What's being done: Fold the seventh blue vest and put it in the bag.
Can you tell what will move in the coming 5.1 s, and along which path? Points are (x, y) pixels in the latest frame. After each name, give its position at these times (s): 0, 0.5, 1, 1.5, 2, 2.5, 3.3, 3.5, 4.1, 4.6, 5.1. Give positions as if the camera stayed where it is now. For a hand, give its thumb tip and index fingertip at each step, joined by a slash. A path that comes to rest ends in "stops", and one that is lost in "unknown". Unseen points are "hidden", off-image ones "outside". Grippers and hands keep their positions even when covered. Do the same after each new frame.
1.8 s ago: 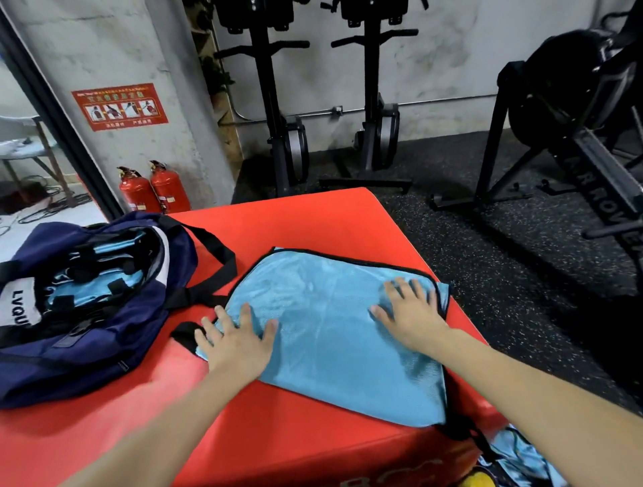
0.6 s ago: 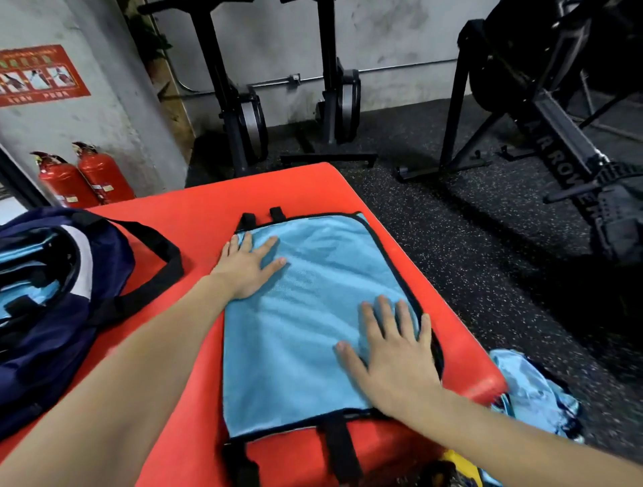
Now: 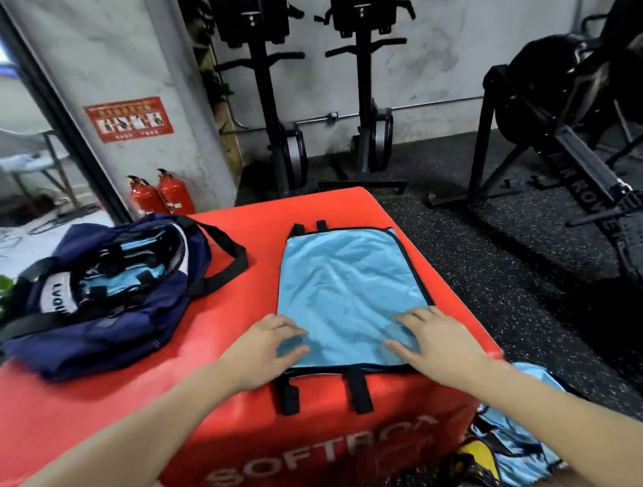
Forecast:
light blue vest with black trim: (347, 298) (351, 310) (351, 333) (355, 356) (346, 317) (349, 324) (338, 323) (345, 321) (340, 325) (341, 324) (341, 318)
left hand: (308, 348)/(305, 337) (284, 411)/(290, 377) (294, 430)/(282, 419) (273, 373)/(263, 378) (282, 280)/(280, 279) (290, 299)/(287, 275) (298, 293)/(297, 280) (314, 309)/(316, 307) (281, 304)/(287, 289) (301, 288)/(299, 280) (329, 316)/(310, 300)
right hand: (384, 341)/(394, 324) (431, 390)/(418, 361) (448, 385)/(444, 374) (440, 359)/(429, 340) (392, 271)/(407, 280) (379, 285)/(372, 265) (329, 310)/(340, 311) (328, 308)/(332, 294) (319, 295)/(323, 273) (320, 297)/(327, 276) (336, 289)/(341, 271)

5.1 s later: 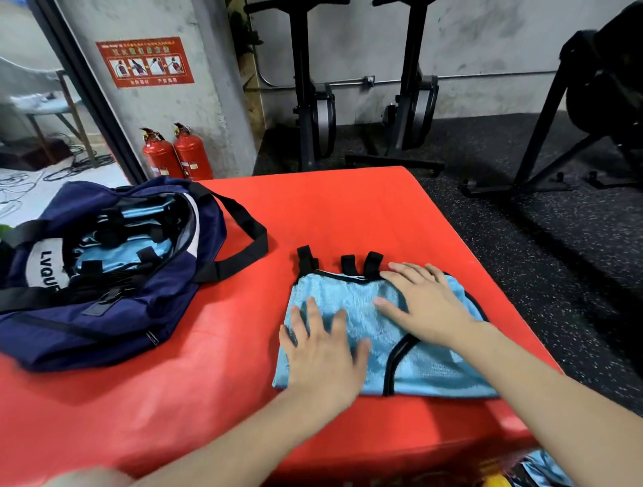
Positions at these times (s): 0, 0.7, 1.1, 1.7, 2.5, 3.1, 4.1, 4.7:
light blue vest with black trim: (380, 336) (360, 343) (356, 350) (352, 370) (364, 366) (360, 349) (349, 349) (352, 345)
left hand: (368, 337)/(341, 307) (300, 282)/(297, 260) (354, 360)/(355, 324) (295, 481)/(306, 433) (299, 323)/(304, 323) (296, 304)/(306, 283) (321, 414)/(322, 390) (323, 381)/(326, 362)
right hand: (378, 300)/(381, 273) (406, 342)/(426, 338) (407, 376)/(410, 344) (413, 467)/(387, 425) (411, 325)/(407, 321) (388, 299)/(394, 294) (371, 391)/(372, 363) (370, 418)/(372, 372)

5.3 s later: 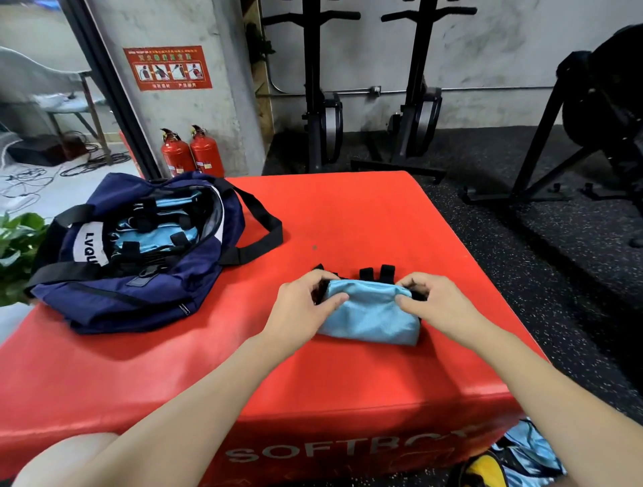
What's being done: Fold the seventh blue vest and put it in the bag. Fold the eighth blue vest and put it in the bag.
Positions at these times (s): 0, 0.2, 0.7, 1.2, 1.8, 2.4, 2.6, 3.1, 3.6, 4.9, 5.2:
light blue vest with black trim: (369, 312) (366, 308) (362, 307) (366, 311) (342, 318) (197, 301) (142, 270) (114, 201) (132, 225) (144, 226) (144, 226)
left hand: (346, 296)/(340, 283) (341, 296)/(331, 268) (348, 301)/(355, 292) (360, 315)/(343, 328) (329, 306)/(337, 286) (204, 293)/(210, 282) (149, 272)/(151, 255) (129, 214)/(131, 202) (140, 235)/(141, 239) (149, 229)/(150, 224) (291, 230)/(291, 221)
right hand: (398, 303)/(395, 299) (384, 294)/(385, 286) (378, 300)/(377, 292) (372, 316)/(391, 293) (357, 325)/(342, 308) (262, 324)/(254, 301) (223, 267)/(223, 261) (167, 204)/(167, 196) (174, 232)/(183, 234) (196, 247)/(206, 236) (336, 263)/(338, 249)

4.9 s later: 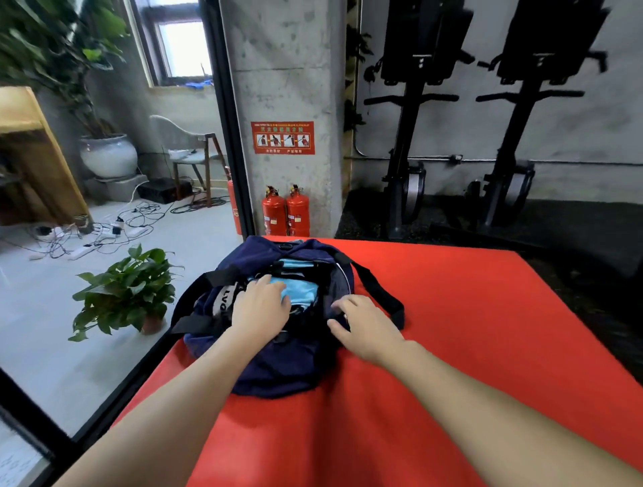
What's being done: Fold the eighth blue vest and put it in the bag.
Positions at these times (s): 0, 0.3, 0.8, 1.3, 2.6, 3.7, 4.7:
left hand: (286, 295)/(283, 288) (442, 326)/(435, 313) outside outside outside outside outside
right hand: (330, 321)/(334, 308) (491, 372)/(486, 352) outside outside outside outside outside

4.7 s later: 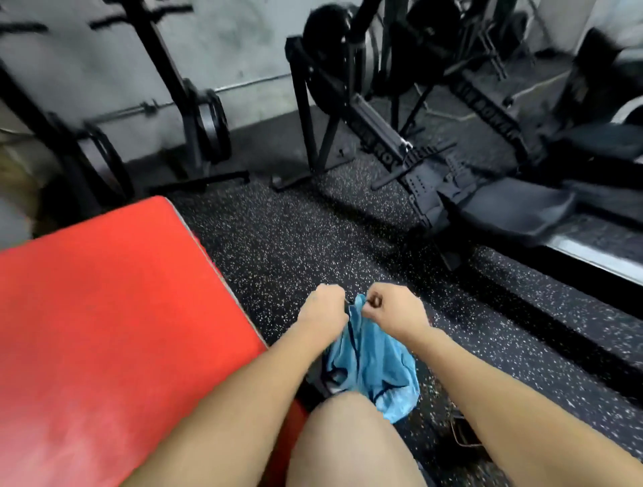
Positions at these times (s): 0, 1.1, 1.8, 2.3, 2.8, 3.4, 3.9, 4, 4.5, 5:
light blue vest with black trim: (372, 359) outside outside (13, 416) outside outside outside outside outside outside
left hand: (336, 312)/(338, 310) outside outside outside outside outside outside outside outside outside
right hand: (366, 309)/(373, 309) outside outside (36, 389)/outside (25, 460)/(8, 434) (43, 423)/(23, 429) (62, 390)/(46, 362) (59, 396)/(43, 371) outside outside

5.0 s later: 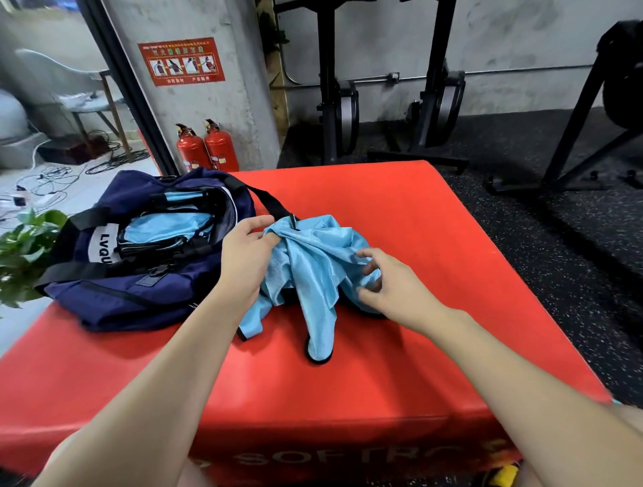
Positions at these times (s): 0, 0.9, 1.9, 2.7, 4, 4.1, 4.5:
light blue vest with black trim: (311, 269) (311, 273) (304, 270) (306, 236) outside outside (354, 218)
left hand: (280, 234)/(275, 220) (311, 280)/(330, 270) (328, 336)/(320, 300) (254, 163)/(253, 156) unknown
right hand: (358, 291)/(353, 256) (347, 315)/(348, 310) (323, 310)/(326, 311) (381, 184)/(370, 177) unknown

